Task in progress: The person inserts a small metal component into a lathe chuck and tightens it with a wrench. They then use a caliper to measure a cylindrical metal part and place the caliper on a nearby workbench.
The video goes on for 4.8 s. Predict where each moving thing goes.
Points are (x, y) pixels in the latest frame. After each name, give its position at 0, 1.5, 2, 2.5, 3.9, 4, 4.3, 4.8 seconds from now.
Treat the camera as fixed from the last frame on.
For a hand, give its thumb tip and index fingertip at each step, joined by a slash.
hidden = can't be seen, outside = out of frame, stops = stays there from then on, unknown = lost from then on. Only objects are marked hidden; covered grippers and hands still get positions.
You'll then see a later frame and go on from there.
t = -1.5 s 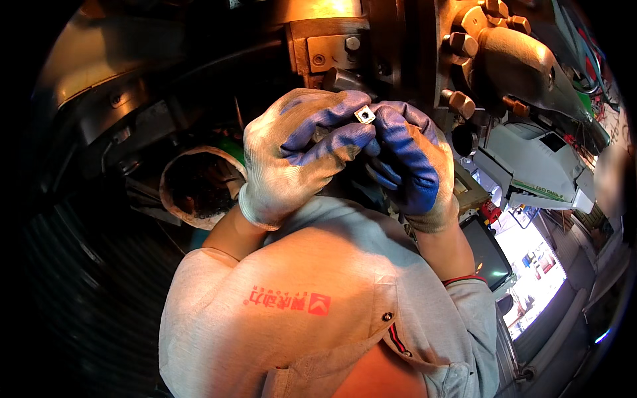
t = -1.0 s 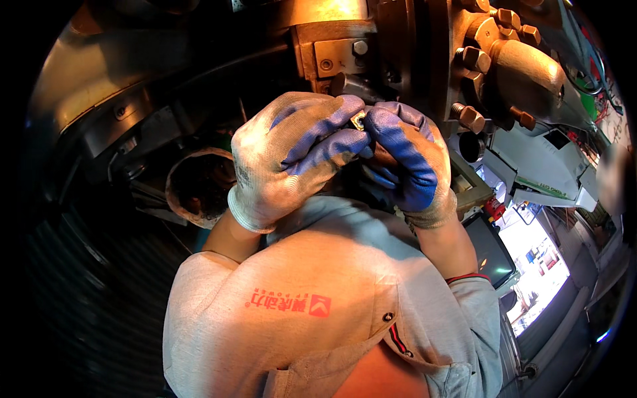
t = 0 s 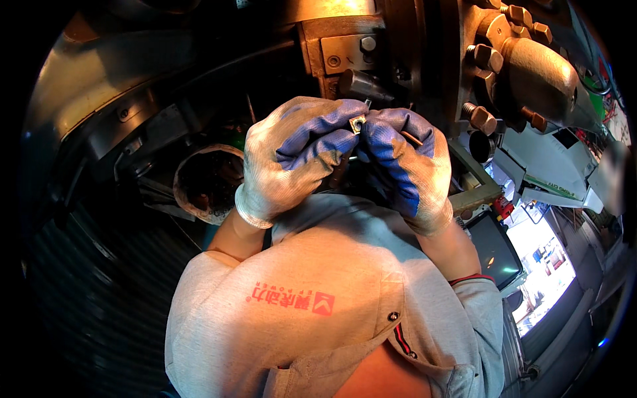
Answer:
small square gold cutting insert: (358, 124) (364, 131) (366, 137) (365, 137) (365, 155) (363, 155) (358, 156) (353, 156)
thin L-shaped hex key: (412, 138) (411, 153) (413, 149) (414, 154) hidden hidden hidden hidden
left hand: (357, 151)/(354, 108) (354, 152)/(356, 119) (328, 102)/(355, 118) (337, 121)/(357, 118) (358, 169)/(362, 137) (358, 170)/(362, 138) (343, 161)/(359, 138) (337, 167)/(360, 132)
right hand: (378, 129)/(362, 125) (375, 147)/(368, 137) (380, 144)/(365, 140) (378, 145)/(365, 143) (365, 172)/(381, 145) (364, 173)/(381, 144) (363, 184)/(366, 153) (360, 186)/(357, 160)

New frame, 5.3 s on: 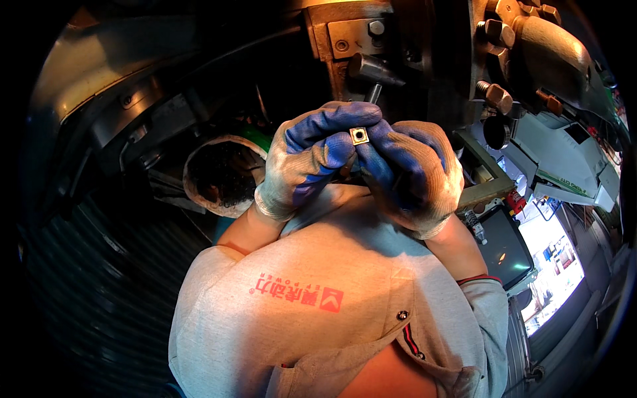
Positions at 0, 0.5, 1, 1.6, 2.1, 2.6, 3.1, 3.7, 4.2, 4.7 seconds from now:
small square gold cutting insert: (359, 135) (366, 142) (369, 140) (369, 135) (374, 135) (382, 145) (485, 55) (547, 2) outside outside
thin L-shaped hex key: hidden hidden hidden (409, 177) (419, 176) (424, 177) hidden hidden hidden hidden
left hand: (345, 145)/(363, 110) (361, 147)/(370, 110) (360, 149)/(369, 116) (362, 144)/(369, 112) (370, 153)/(372, 118) (377, 168)/(376, 130) (436, 146)/(441, 98) outside outside outside
right hand: (368, 165)/(365, 140) (372, 174)/(374, 146) (373, 172)/(377, 140) (371, 168)/(380, 137) (377, 166)/(389, 138) (386, 170)/(399, 146) (562, 215)/(584, 189) unknown

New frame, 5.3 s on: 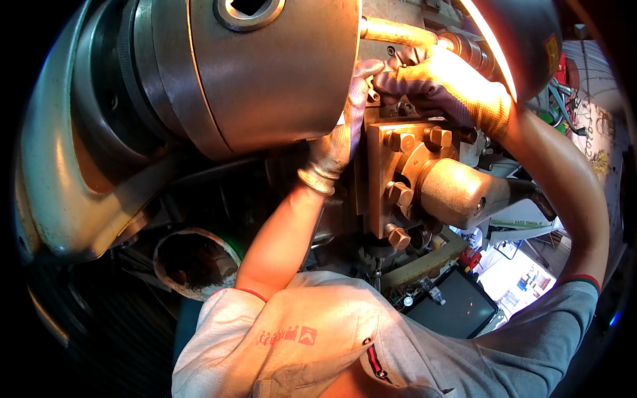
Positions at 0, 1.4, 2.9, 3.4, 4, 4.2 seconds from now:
thin L-shaped hex key: hidden hidden (394, 57) (395, 83) (385, 73) (388, 73)
left hand: (359, 80)/(374, 71) (357, 79)/(371, 70) (353, 77)/(374, 68) (340, 70)/(356, 63) (351, 66)/(359, 74) (350, 66)/(359, 73)
right hand: (381, 92)/(382, 82) (382, 86)/(388, 86) (394, 88)/(391, 93) (402, 86)/(388, 77) (393, 66)/(375, 66) (394, 64)/(390, 65)

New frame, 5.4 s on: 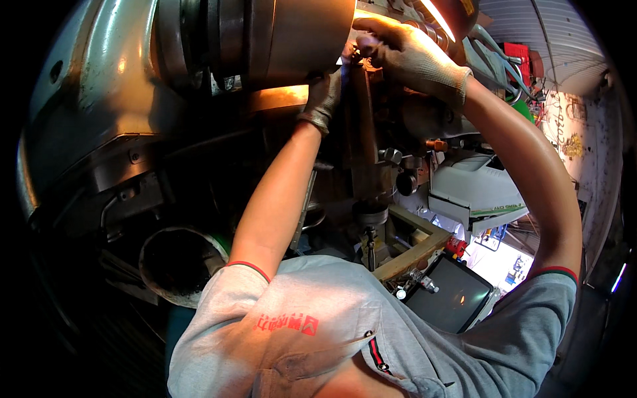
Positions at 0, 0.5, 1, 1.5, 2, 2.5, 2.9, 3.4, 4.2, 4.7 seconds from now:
left hand: (338, 61)/(342, 66) (340, 52)/(342, 58) (333, 57)/(343, 64) (337, 55)/(344, 60) (343, 50)/(346, 55) (339, 54)/(346, 61) (345, 47)/(347, 56) (343, 46)/(348, 57) (337, 54)/(339, 49) (335, 50)/(348, 45)
right hand: (358, 33)/(351, 29) (374, 18)/(372, 30) (358, 30)/(372, 47) (383, 43)/(371, 28) (367, 22)/(373, 26) (362, 29)/(376, 51) (386, 41)/(367, 23) (359, 27)/(362, 35) (364, 27)/(384, 36) (367, 32)/(378, 34)

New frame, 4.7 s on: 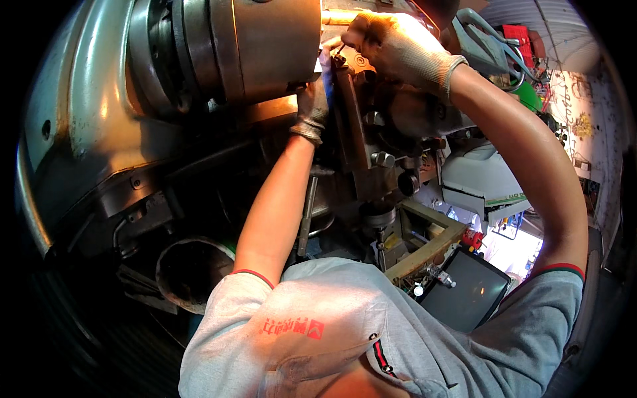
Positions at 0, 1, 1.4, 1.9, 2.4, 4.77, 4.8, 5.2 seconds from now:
left hand: (321, 54)/(336, 47) (342, 74)/(347, 62) (346, 70)/(349, 68) (348, 75)/(349, 68) (345, 76)/(352, 67) (336, 71)/(339, 64) stops
right hand: (348, 33)/(362, 33) (364, 44)/(368, 39) (360, 45)/(357, 40) (380, 62)/(349, 47) (372, 53)/(356, 45) (356, 37)/(369, 53) (355, 39)/(369, 54) (366, 31)/(355, 28)

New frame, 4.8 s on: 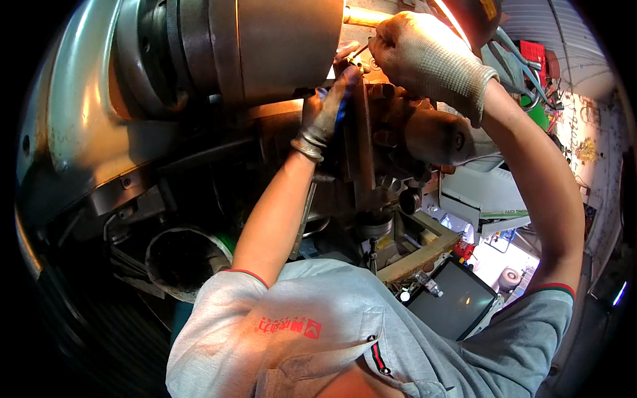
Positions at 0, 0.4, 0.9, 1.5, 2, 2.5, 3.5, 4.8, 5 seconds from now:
left hand: (347, 73)/(350, 64) (347, 74)/(354, 61) (351, 75)/(352, 59) (347, 76)/(352, 66) (346, 80)/(349, 68) (350, 76)/(350, 57) (342, 70)/(351, 60) (361, 78)/(363, 72) (361, 76)/(364, 67)
right hand: (375, 44)/(388, 62) (388, 36)/(376, 31) (372, 34)/(371, 27) (365, 44)/(367, 39) (365, 39)/(370, 26) (381, 30)/(366, 29) (373, 34)/(361, 25) (374, 41)/(369, 36) (380, 46)/(376, 50)

